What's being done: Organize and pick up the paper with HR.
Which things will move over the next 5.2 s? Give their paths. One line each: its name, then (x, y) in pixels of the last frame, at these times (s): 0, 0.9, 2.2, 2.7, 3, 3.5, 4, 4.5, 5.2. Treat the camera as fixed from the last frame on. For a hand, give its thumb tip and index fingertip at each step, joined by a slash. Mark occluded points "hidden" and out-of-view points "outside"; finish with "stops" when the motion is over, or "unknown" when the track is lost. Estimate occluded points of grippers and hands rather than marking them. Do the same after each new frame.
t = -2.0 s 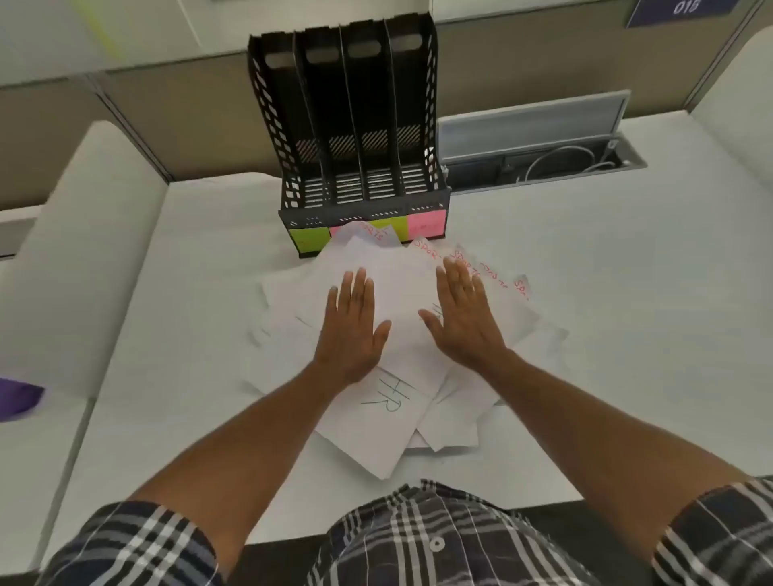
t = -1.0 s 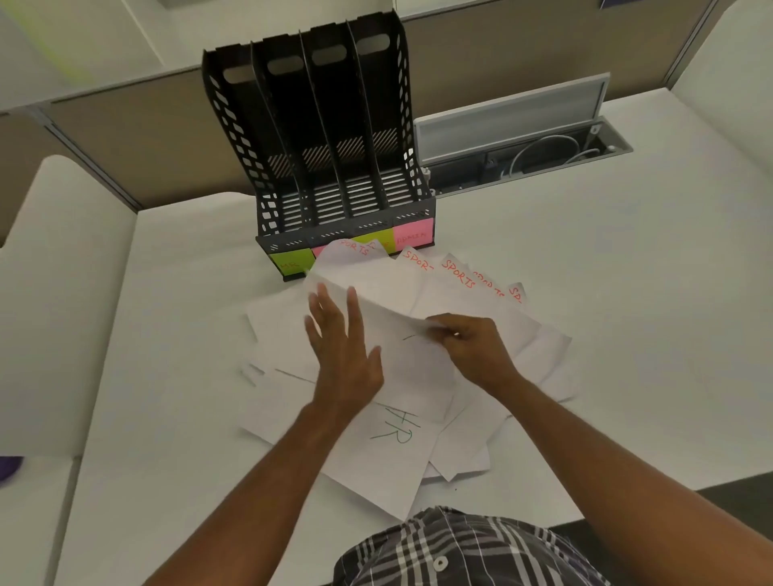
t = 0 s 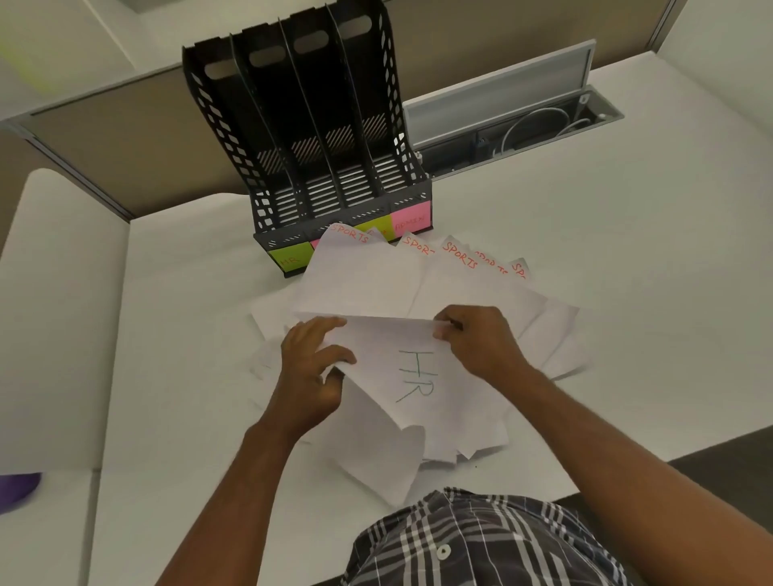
stack of white papers marked HR: (386, 381) (390, 369) (408, 358) (409, 378) (415, 352) (365, 376) (348, 263) (497, 245) (475, 293)
stack of white papers marked SPORTS: (447, 288) (447, 288) (447, 288) (447, 288) (447, 288) (447, 288) (447, 288) (447, 288) (436, 394)
left hand: (337, 369)/(352, 362) (342, 356)/(324, 325) (324, 348)/(330, 347) (320, 352)/(320, 341) (312, 354)/(321, 347) (315, 367)/(313, 349) (322, 309)/(286, 275) (342, 408)/(340, 334) (399, 370)/(420, 320)
right hand: (441, 328)/(435, 327) (460, 313)/(457, 311) (482, 303)/(482, 307) (459, 323)/(456, 319) (490, 301)/(488, 296) (407, 342)/(419, 314) (411, 276)/(413, 271) (512, 271)/(520, 272) (490, 303)/(497, 307)

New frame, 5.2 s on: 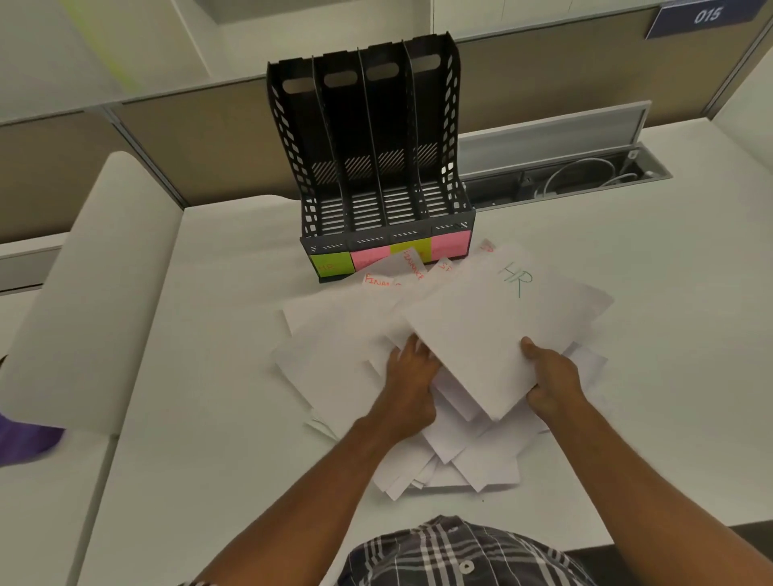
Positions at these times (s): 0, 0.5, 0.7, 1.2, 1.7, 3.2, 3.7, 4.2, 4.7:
stack of white papers marked HR: (505, 326) (501, 322) (506, 323) (516, 328) (514, 328) (518, 328) (516, 326) (510, 328) (485, 309)
white sheets marked HR: hidden hidden hidden (378, 405) (377, 403) (360, 435) (383, 424) (346, 340) (365, 259)
stack of white papers marked SPORTS: (465, 417) (461, 421) (515, 420) (505, 422) stops
left hand: (419, 390)/(447, 344) (414, 377)/(422, 382) (415, 364)/(427, 354) (380, 333)/(385, 298) (368, 356)/(399, 306) (335, 365)/(342, 362) (371, 355)/(381, 343) (292, 320)/(291, 319) (321, 309)/(315, 289)
right hand: (518, 338)/(523, 344) (516, 336)/(521, 336) (519, 340)/(526, 341) (532, 344)/(537, 349) (531, 344)/(536, 350) (534, 344)/(535, 352) (534, 344)/(536, 348) (526, 344)/(533, 345) (484, 330)/(486, 329)

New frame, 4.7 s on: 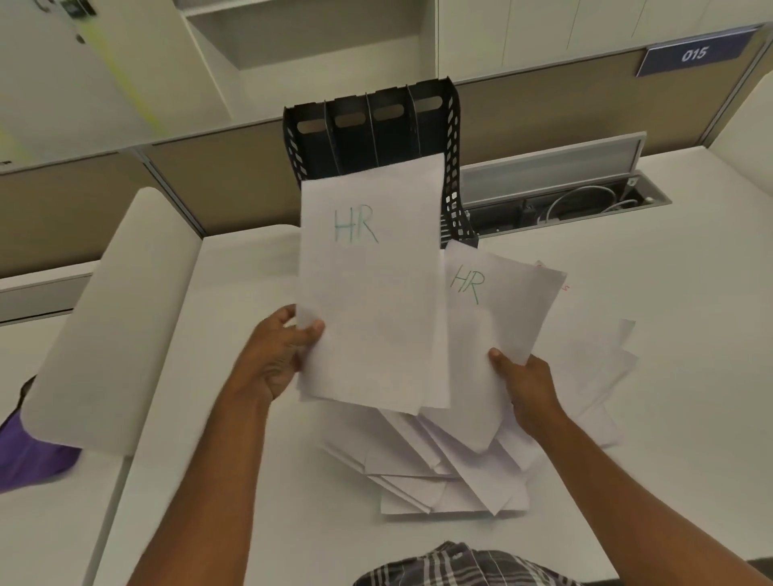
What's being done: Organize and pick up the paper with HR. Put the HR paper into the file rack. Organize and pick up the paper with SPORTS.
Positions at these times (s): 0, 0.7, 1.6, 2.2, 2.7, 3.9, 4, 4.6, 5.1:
stack of white papers marked HR: (489, 332) (443, 374) (443, 340) (387, 299) (298, 147) (319, 210) stops
stack of white papers marked SPORTS: (568, 362) (568, 362) (568, 362) (568, 362) (568, 362) (520, 357) (520, 356) (447, 373) (442, 376)
left hand: (330, 332)/(324, 313) (392, 379)/(382, 368) (420, 365)/(384, 333) (347, 295)/(343, 291) (316, 176)/(327, 182) (431, 397)/(416, 372) (433, 401)/(419, 377) (388, 441)/(384, 429) (375, 372)/(387, 384)
right hand: (488, 353)/(491, 352) (485, 382)/(476, 381) (471, 340)/(480, 316) (423, 314)/(427, 317) (336, 203)/(334, 195) (479, 406)/(489, 365) (491, 401)/(494, 361) (457, 459)/(428, 416) (468, 466)/(420, 428)

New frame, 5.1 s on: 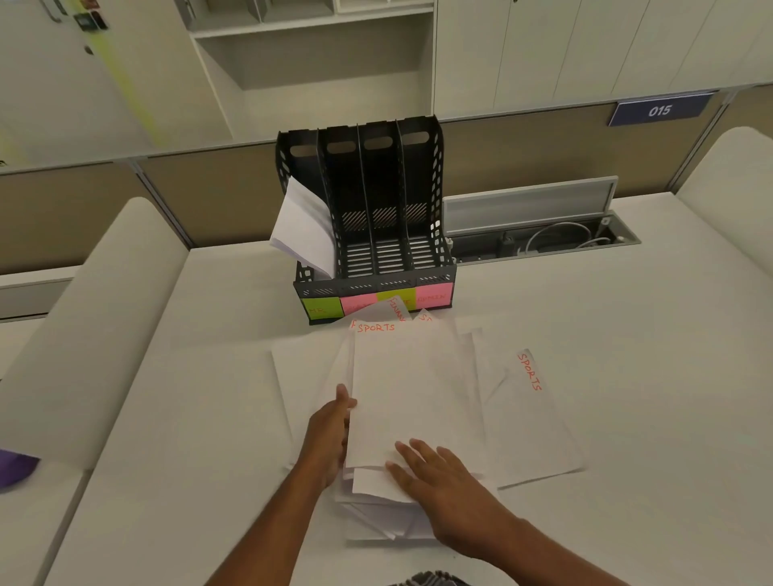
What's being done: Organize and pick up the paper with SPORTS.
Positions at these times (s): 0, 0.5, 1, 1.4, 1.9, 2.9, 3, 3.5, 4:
stack of white papers marked SPORTS: (417, 399) (423, 392) (434, 394) (440, 394) (433, 429) (445, 451) (448, 452) (440, 449) (442, 445)
left hand: (348, 391)/(360, 405) (369, 418)/(362, 400) (382, 398)/(373, 392) (387, 384)/(376, 381) (370, 428)/(374, 410) (366, 391)/(378, 375) (361, 373)/(367, 360) (379, 353)/(377, 347) (390, 346)/(394, 340)
right hand: (434, 491)/(388, 450) (426, 480)/(383, 448) (423, 488)/(390, 461) (412, 500)/(394, 469) (479, 392)/(477, 373) (490, 404)/(490, 387) (491, 406)/(487, 397) (489, 407)/(486, 400) (494, 401)/(495, 387)

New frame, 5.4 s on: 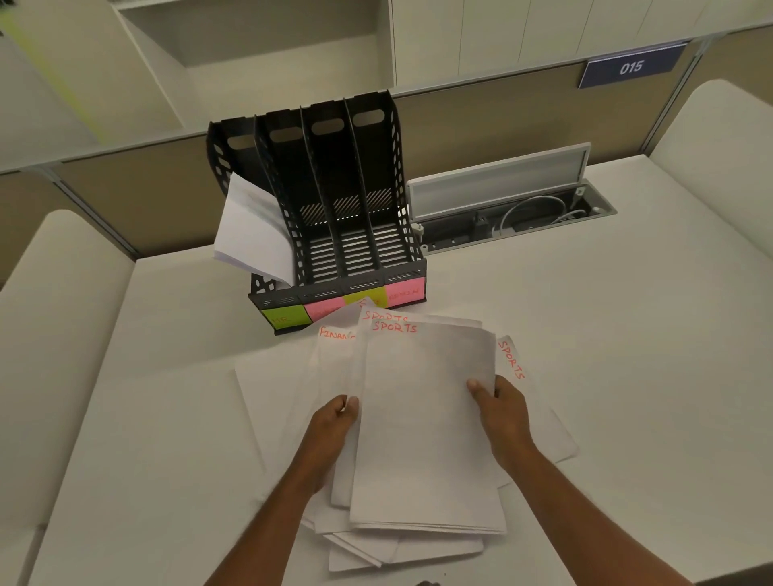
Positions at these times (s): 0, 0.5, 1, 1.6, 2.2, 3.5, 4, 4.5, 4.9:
stack of white papers marked SPORTS: (425, 420) (403, 437) (405, 443) (393, 392) (376, 353) (397, 426) (405, 424) (404, 421) (409, 426)
left hand: (363, 399)/(366, 412) (357, 432)/(356, 414) (357, 415)/(342, 384) (337, 373)/(318, 344) (342, 371)/(324, 349) (314, 399)/(316, 397) (323, 392)/(340, 399) (306, 383)/(312, 407) (306, 390)/(307, 379)
right hand: (473, 379)/(472, 381) (519, 395)/(538, 388) (501, 350)/(487, 346) (433, 351)/(427, 339) (406, 352)/(410, 343) (451, 392)/(450, 387) (452, 388)/(450, 381) (459, 387)/(457, 381) (465, 395)/(465, 387)

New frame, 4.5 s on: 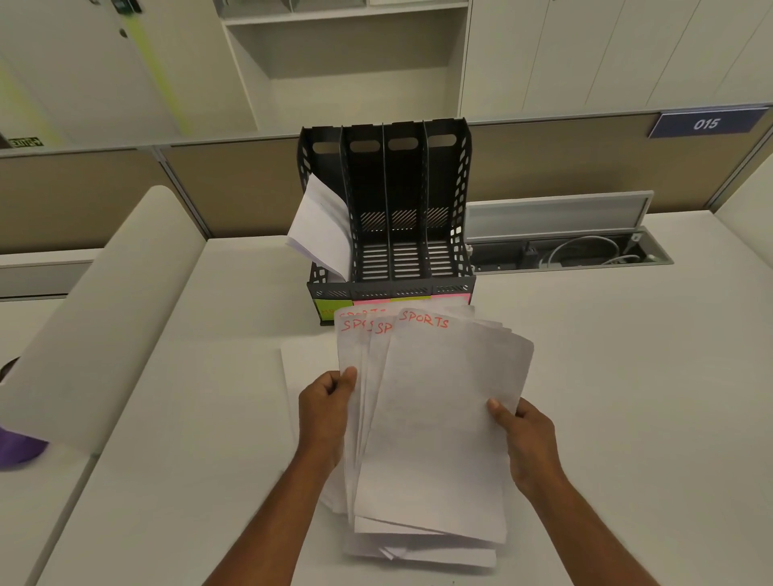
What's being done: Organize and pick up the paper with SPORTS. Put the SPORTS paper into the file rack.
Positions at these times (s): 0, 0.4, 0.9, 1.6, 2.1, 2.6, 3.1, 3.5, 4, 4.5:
stack of white papers marked SPORTS: (435, 423) (439, 429) (438, 430) (434, 444) (431, 443) (429, 441) (419, 282) (425, 392) (396, 300) (361, 182)
left hand: (350, 369)/(352, 392) (349, 375)/(352, 366) (348, 366)/(353, 365) (358, 382)/(361, 380) (356, 378)/(360, 375) (357, 378)/(352, 369) (380, 348)/(360, 315) (391, 415)/(375, 385) (366, 279)/(357, 271) (353, 178)/(371, 195)
right hand: (492, 402)/(490, 397) (497, 411)/(498, 404) (494, 415)/(494, 408) (489, 430)/(488, 426) (475, 425)/(487, 410) (471, 427)/(467, 418) (474, 341)/(475, 327) (451, 401)/(462, 374) (426, 353)/(423, 336) (380, 235)/(378, 225)

